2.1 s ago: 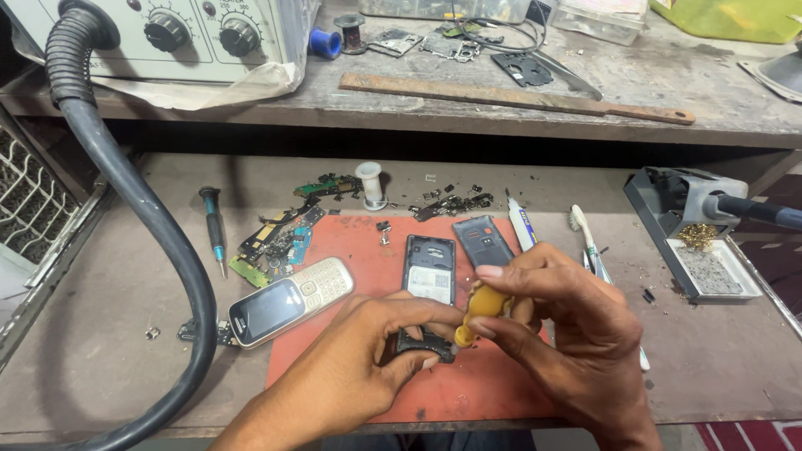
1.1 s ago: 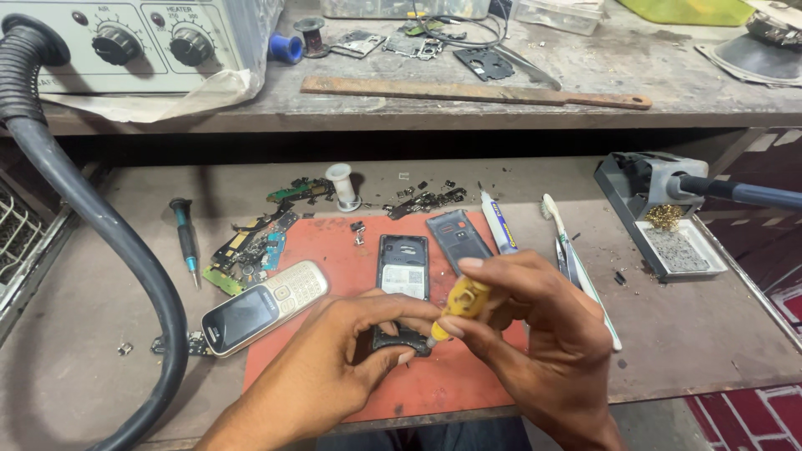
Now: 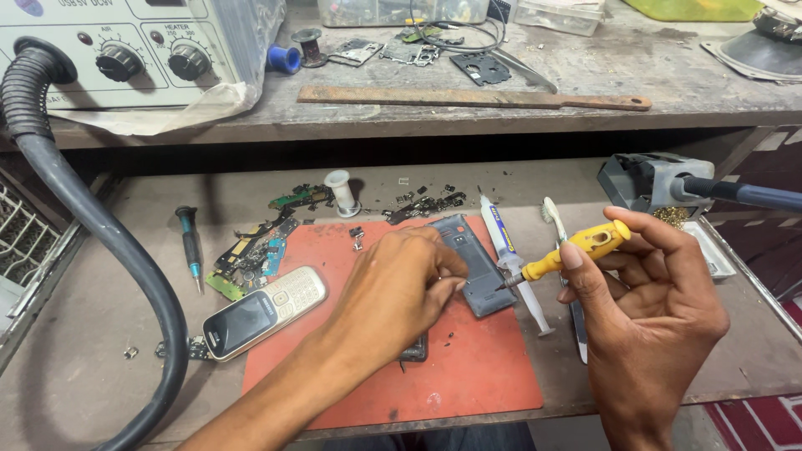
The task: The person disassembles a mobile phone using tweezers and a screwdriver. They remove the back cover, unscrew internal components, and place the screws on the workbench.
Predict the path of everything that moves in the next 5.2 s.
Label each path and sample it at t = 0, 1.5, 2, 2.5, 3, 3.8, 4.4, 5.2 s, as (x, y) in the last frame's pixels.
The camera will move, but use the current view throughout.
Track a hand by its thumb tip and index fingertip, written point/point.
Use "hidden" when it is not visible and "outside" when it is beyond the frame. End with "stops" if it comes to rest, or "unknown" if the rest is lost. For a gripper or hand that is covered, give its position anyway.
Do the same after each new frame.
yellow screwdriver: (570, 254) (525, 265) (513, 272) (510, 275) (495, 284) (469, 299) (468, 308) (450, 313)
black phone with open back: (415, 348) (415, 348) (415, 348) (415, 348) (415, 348) (420, 297) stops
left hand: (457, 284)/(459, 271) (396, 288)/(416, 277) (399, 297)/(423, 299) (399, 296)/(422, 290) (394, 293)/(413, 281) (373, 365)/(391, 336) (410, 374)/(421, 332) (408, 376)/(419, 332)
right hand: (569, 249)/(610, 211) (543, 260)/(576, 227) (529, 271)/(567, 231) (521, 275)/(568, 243) (496, 294)/(555, 252) (463, 313)/(501, 241) (464, 328)/(492, 260) (467, 335)/(460, 269)

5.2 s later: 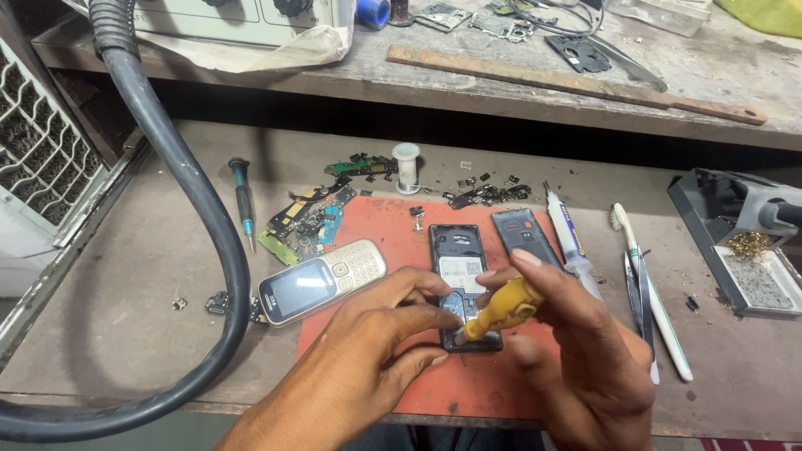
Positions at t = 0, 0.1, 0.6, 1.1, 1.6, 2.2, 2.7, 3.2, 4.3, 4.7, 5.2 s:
yellow screwdriver: (503, 308) (502, 312) (483, 302) (491, 301) (485, 300) (476, 297) (473, 296) (481, 303) (480, 294) (469, 291) (485, 293)
black phone with open back: (464, 286) (463, 285) (459, 281) (460, 281) (457, 281) (454, 278) (451, 278) (458, 279) (457, 276) (448, 274) (455, 278)
left hand: (440, 364)/(458, 322) (442, 365)/(459, 324) (438, 371)/(454, 322) (431, 365)/(457, 323) (432, 362)/(454, 325) (437, 362)/(458, 325) (416, 338)/(449, 319) (406, 334)/(449, 318) (404, 337)/(446, 317) (394, 342)/(442, 322) (398, 342)/(450, 319)
right hand: (516, 333)/(523, 263) (526, 323)/(526, 265) (499, 304)/(497, 256) (483, 293)/(494, 257) (496, 305)/(491, 255) (496, 308)/(493, 258) (494, 301)/(489, 255) (501, 299)/(515, 270) (475, 305)/(494, 256) (469, 315)/(463, 239) (455, 323)/(479, 255)

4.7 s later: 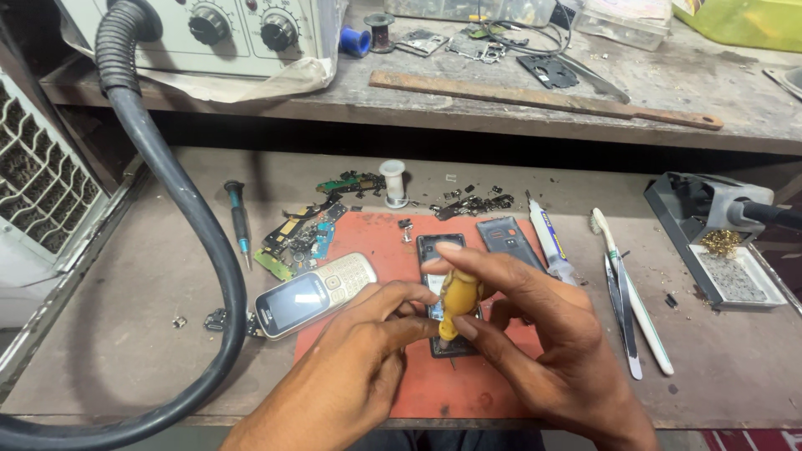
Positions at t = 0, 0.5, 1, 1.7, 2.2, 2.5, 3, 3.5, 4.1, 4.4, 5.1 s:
yellow screwdriver: (456, 301) (472, 302) (462, 301) (469, 303) (461, 298) (460, 303) (479, 300) (515, 281) (625, 265) (622, 266) (623, 275)
black phone with open back: (437, 286) (446, 289) (442, 288) (446, 286) (440, 282) (442, 282) (449, 285) stops
left hand: (388, 355)/(434, 333) (392, 355)/(442, 330) (390, 353)/(437, 331) (393, 354)/(437, 330) (390, 354)/(441, 334) (388, 356)/(438, 333) (394, 354)/(442, 332) (396, 354)/(441, 330) (469, 338)/(480, 324) (498, 300)/(498, 292) (473, 269)/(477, 253)
right hand: (458, 325)/(447, 251) (445, 333)/(465, 266) (470, 310)/(465, 261) (443, 309)/(473, 264) (469, 325)/(462, 262) (459, 333)/(463, 267) (450, 306)/(497, 278) (501, 270)/(548, 240) (625, 255)/(674, 224) (626, 256)/(677, 226) (629, 266)/(676, 236)

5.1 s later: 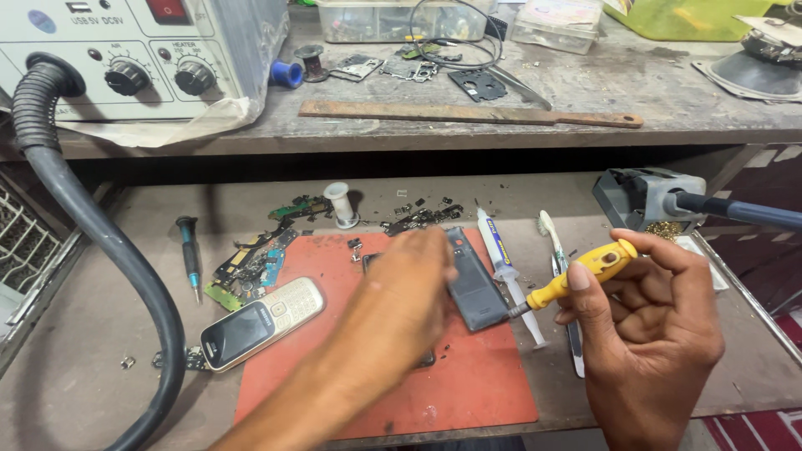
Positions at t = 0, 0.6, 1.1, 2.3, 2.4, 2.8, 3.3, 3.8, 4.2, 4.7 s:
yellow screwdriver: (576, 276) (527, 276) (514, 280) (492, 290) (492, 292) (526, 269) (547, 254) (543, 254) (532, 260) (498, 277)
black phone with open back: (372, 263) (372, 263) (372, 263) (372, 263) (372, 263) (372, 263) (416, 299) (409, 308) (403, 332) (406, 337)
left hand: (438, 282)/(440, 266) (403, 304)/(409, 303) (401, 293)/(414, 321) (401, 289)/(398, 326) (400, 289)/(399, 328) (393, 288)/(397, 285) (446, 316)/(387, 249) (413, 345)/(395, 275) (409, 360)/(416, 297) (409, 366)/(425, 305)
right hand: (580, 267)/(622, 234) (542, 269)/(571, 232) (531, 278)/(570, 242) (498, 305)/(549, 252) (494, 302)/(547, 252) (525, 277)/(585, 231) (543, 262)/(600, 215) (542, 263)/(596, 215) (534, 268)/(577, 211) (497, 294)/(522, 224)

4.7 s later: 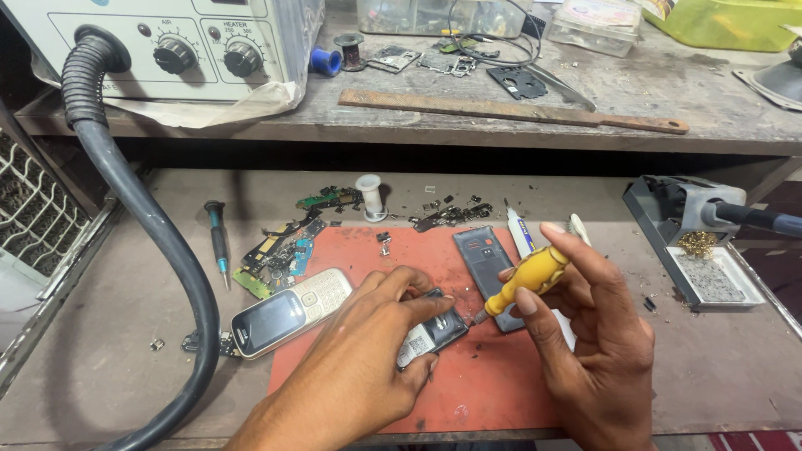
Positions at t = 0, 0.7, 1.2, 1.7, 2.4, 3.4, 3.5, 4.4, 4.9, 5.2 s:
yellow screwdriver: (524, 281) (512, 281) (500, 283) (483, 276) (495, 273) (469, 275) (472, 273) (471, 277) (479, 276) (495, 274)
left hand: (427, 364)/(445, 304) (427, 365)/(449, 304) (426, 365)/(445, 306) (423, 365)/(442, 305) (422, 365)/(440, 305) (420, 367)/(442, 312) (419, 369)/(446, 313) (422, 369)/(426, 274) (426, 370)/(418, 265) (426, 368)/(422, 268)
right hand: (521, 297)/(552, 228) (504, 299)/(530, 230) (497, 289)/(511, 240) (497, 265)/(492, 230) (492, 268)/(509, 241) (464, 274)/(463, 226) (473, 271)/(465, 230) (481, 276)/(469, 244) (479, 286)/(480, 238) (469, 283)/(496, 236)

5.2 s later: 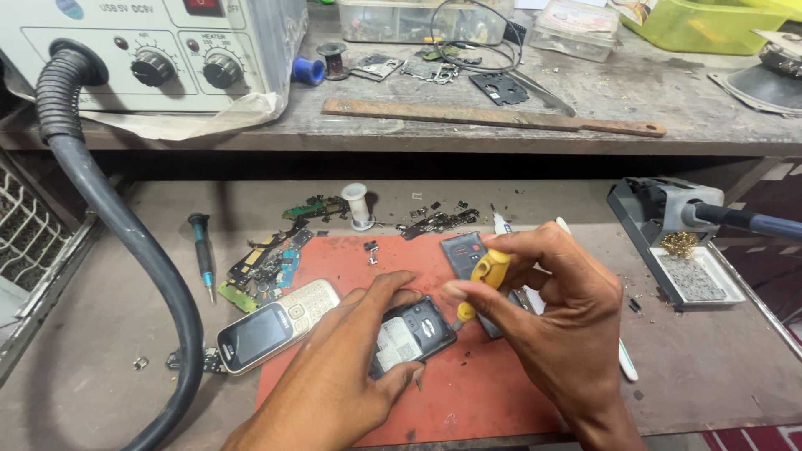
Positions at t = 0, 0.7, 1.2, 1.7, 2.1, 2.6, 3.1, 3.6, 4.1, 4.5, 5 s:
yellow screwdriver: (482, 281) (469, 275) (463, 281) (661, 254) (573, 274) (573, 263) (590, 263) (559, 250) (542, 241) (560, 245) (546, 243)
black phone with open back: (401, 340) (401, 340) (410, 337) (344, 349) stops
dark grey phone back cover: (464, 257) (464, 257) (464, 257) (464, 257) (490, 274) (490, 293) (495, 296) (488, 298) stops
white syringe with blue label: (501, 225) (501, 225) (501, 225) (501, 225) (501, 225) (533, 272) (554, 263) (536, 242) stops
left hand: (418, 376)/(411, 276) (414, 376)/(410, 285) (417, 364)/(421, 291) (455, 326)/(472, 299) (461, 325)/(497, 291) (442, 314)/(473, 271) (450, 315)/(482, 266) (472, 248)/(481, 243) (464, 251)/(477, 248) (466, 280)/(472, 247) (435, 257)/(453, 267)
right hand: (458, 290)/(483, 242) (453, 293)/(473, 242) (449, 305)/(483, 232) (649, 254)/(686, 224) (564, 287)/(587, 258) (562, 275)/(588, 250) (576, 272)/(605, 250) (549, 255)/(573, 235) (535, 247)/(556, 227) (555, 249)/(573, 230) (550, 248)/(557, 227)

